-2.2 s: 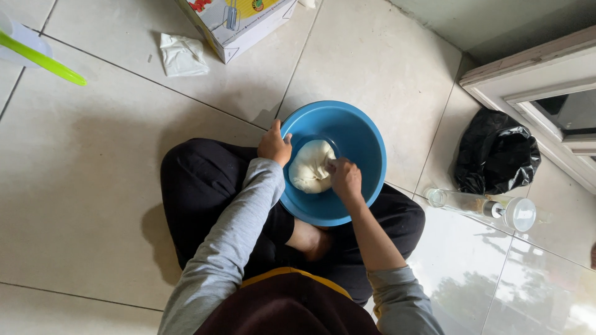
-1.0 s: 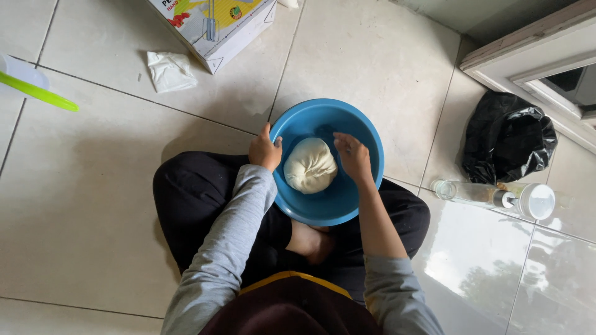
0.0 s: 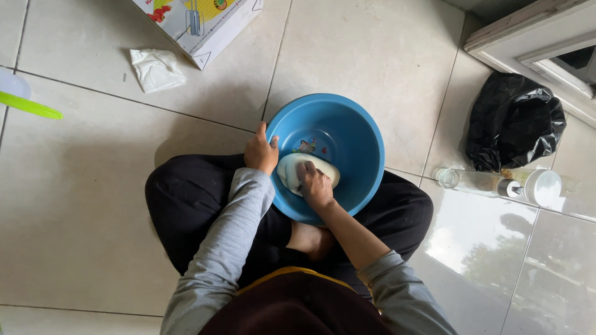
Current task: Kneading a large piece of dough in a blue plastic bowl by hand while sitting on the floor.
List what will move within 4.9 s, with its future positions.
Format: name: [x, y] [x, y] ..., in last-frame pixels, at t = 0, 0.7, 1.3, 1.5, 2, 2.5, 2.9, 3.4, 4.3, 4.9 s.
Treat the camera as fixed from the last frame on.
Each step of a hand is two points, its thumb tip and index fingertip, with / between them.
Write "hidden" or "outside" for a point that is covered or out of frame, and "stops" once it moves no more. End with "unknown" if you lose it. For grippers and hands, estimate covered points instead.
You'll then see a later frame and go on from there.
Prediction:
white dough ball: [307, 173] [305, 149] [311, 160] [306, 158] [314, 189] [346, 172] [302, 161] [302, 155] [298, 158] [304, 176]
right hand: [303, 188]/[305, 176] [310, 134]/[321, 124] [336, 134]/[335, 132] [301, 119]/[311, 125] [309, 193]/[311, 185] [377, 169]/[398, 177] [304, 174]/[311, 173] [299, 173]/[301, 169] [310, 125]/[312, 135] [307, 172]/[321, 148]

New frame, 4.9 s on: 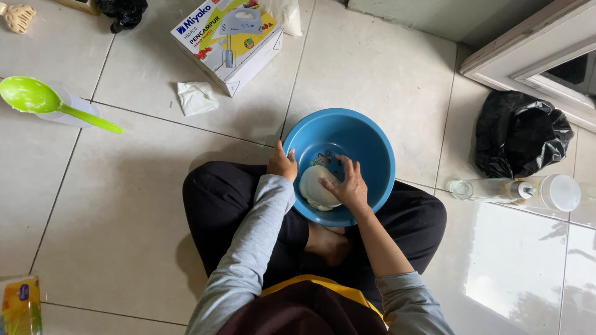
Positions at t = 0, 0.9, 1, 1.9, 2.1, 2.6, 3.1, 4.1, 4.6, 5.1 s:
white dough ball: [319, 187] [312, 178] [313, 178] [358, 159] [333, 169] [333, 176] [325, 179] [329, 168] [325, 178] [321, 193]
right hand: [321, 181]/[333, 160] [305, 160]/[310, 150] [307, 161]/[312, 151] [368, 168]/[370, 154] [305, 199]/[304, 176] [361, 155]/[356, 149] [298, 175]/[308, 168] [322, 198]/[320, 191] [357, 141]/[354, 141] [321, 209]/[327, 186]

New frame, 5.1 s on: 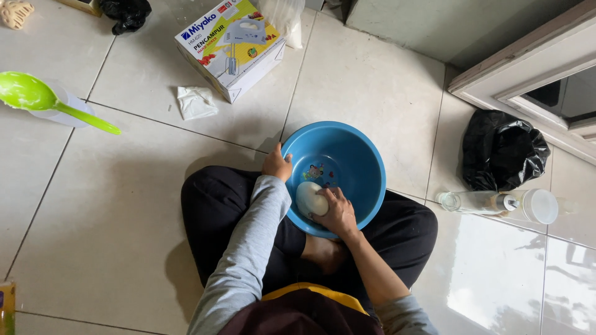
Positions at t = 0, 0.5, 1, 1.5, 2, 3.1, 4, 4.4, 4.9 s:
white dough ball: [313, 200] [353, 187] [319, 177] [314, 186] [308, 199] [316, 178] [335, 161] [319, 170] [304, 204]
left hand: [289, 154]/[278, 146] [287, 154]/[276, 144] [287, 154]/[276, 147] [289, 155]/[277, 147] [285, 157]/[276, 146] [285, 156]/[276, 146] [286, 154]/[274, 144] [287, 142]/[277, 147] [289, 142]/[281, 149]
right hand: [313, 216]/[319, 193] [356, 194]/[378, 187] [312, 210]/[305, 186] [336, 159]/[340, 158] [308, 216]/[317, 192] [330, 152]/[336, 148] [323, 193]/[326, 182] [341, 148]/[340, 149] [303, 193]/[307, 190]

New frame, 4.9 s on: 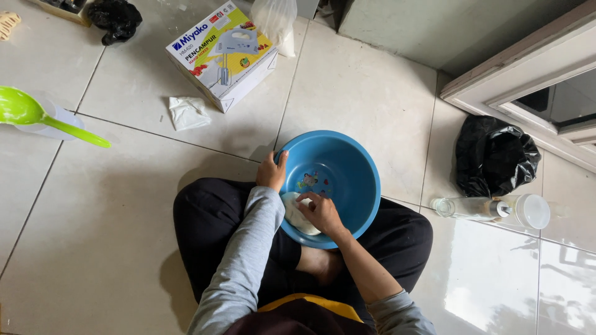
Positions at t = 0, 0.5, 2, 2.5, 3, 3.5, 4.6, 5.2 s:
white dough ball: [301, 212] [308, 211] [309, 199] [314, 202] [308, 188] [312, 197] [318, 204] [313, 185]
left hand: [285, 150]/[276, 157] [281, 164]/[273, 152] [284, 167]/[274, 156] [289, 158]/[274, 159] [286, 155]/[273, 158] [290, 159]/[276, 160] [287, 173]/[276, 160] [286, 169]/[275, 158]
right hand: [299, 201]/[303, 198] [304, 209]/[310, 193] [290, 206]/[306, 200] [310, 206]/[307, 194] [296, 161]/[316, 163] [303, 173]/[308, 174] [304, 202]/[313, 186] [306, 161]/[315, 161]

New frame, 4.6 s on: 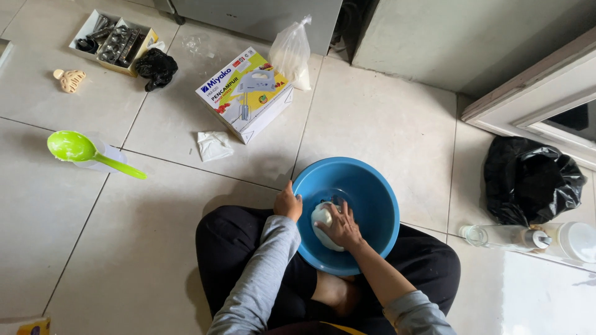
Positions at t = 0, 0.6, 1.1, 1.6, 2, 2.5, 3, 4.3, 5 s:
white dough ball: [329, 225] [325, 208] [329, 228] [328, 230] [325, 227] [325, 227] [326, 226] [339, 228] [330, 234]
right hand: [315, 223]/[324, 208] [317, 183]/[327, 184] [317, 237]/[320, 220] [317, 256]/[323, 227] [316, 247]/[320, 221] [318, 246]/[320, 222] [315, 244]/[321, 219] [350, 222]/[357, 217] [335, 252]/[334, 234]

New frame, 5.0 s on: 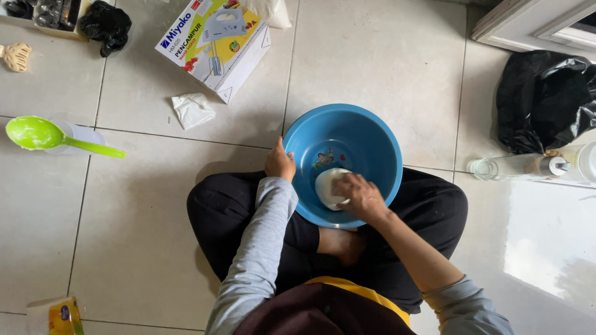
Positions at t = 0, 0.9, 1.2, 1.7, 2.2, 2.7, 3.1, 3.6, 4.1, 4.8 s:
white dough ball: [333, 189] [330, 180] [318, 182] [353, 165] [327, 162] [315, 183] [337, 163] [322, 188] [333, 183] [333, 183]
right hand: [339, 208]/[337, 190] [357, 157]/[358, 152] [307, 172]/[305, 161] [360, 159]/[370, 153] [358, 149]/[355, 146] [311, 205]/[313, 195] [346, 147]/[349, 134] [321, 201]/[324, 192] [335, 187]/[338, 158] [343, 160]/[346, 144]

